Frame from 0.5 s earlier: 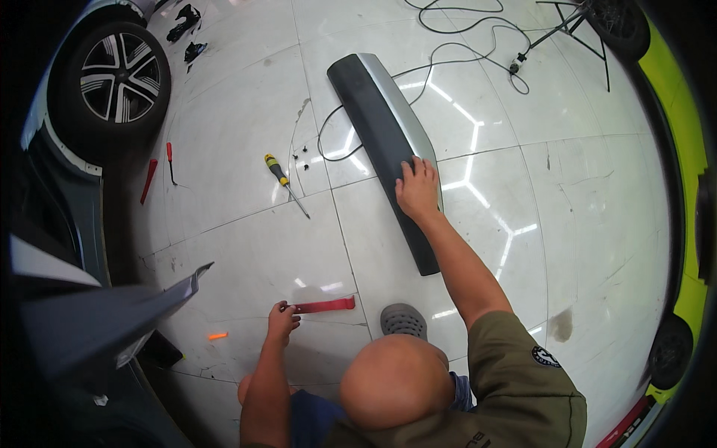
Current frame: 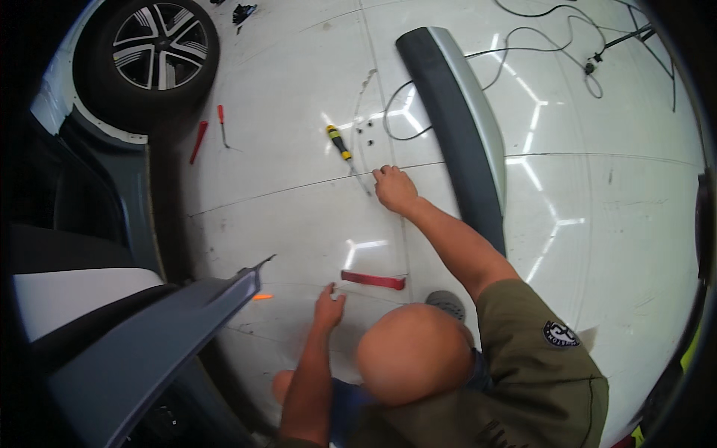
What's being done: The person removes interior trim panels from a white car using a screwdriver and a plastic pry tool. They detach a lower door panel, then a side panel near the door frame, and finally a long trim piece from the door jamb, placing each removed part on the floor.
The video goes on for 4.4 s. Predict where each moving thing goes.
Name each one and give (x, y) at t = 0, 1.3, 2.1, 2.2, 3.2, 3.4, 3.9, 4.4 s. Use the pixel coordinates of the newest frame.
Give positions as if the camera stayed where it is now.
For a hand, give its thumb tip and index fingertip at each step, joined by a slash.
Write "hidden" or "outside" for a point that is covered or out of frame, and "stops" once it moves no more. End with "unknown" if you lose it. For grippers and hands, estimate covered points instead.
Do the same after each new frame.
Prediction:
yellow and black screwdriver: (346, 156) (346, 156) outside outside outside outside outside outside
left hand: (342, 295)/(331, 283) outside outside outside outside outside stops
right hand: (380, 185)/(379, 176) (291, 431)/(287, 425) outside outside outside outside outside outside

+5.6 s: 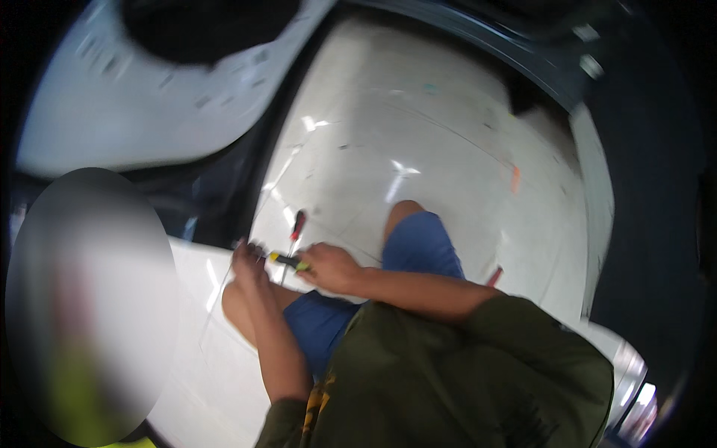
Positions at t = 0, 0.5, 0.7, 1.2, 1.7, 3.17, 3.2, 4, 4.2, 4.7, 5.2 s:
yellow and black screwdriver: (280, 259) (295, 247) (294, 257) (290, 263) (288, 258) (300, 246) (300, 246) (298, 257) (296, 256) (298, 258) (304, 251)
right hand: (307, 267)/(310, 253) (318, 259)/(315, 244) (314, 263)/(313, 263) (312, 266)/(311, 271) (309, 270)/(302, 255) (316, 254)/(314, 242) (315, 254)/(313, 242) (298, 257)/(299, 253) (293, 260)/(296, 257) (298, 253)/(296, 258) (330, 267)/(331, 251)

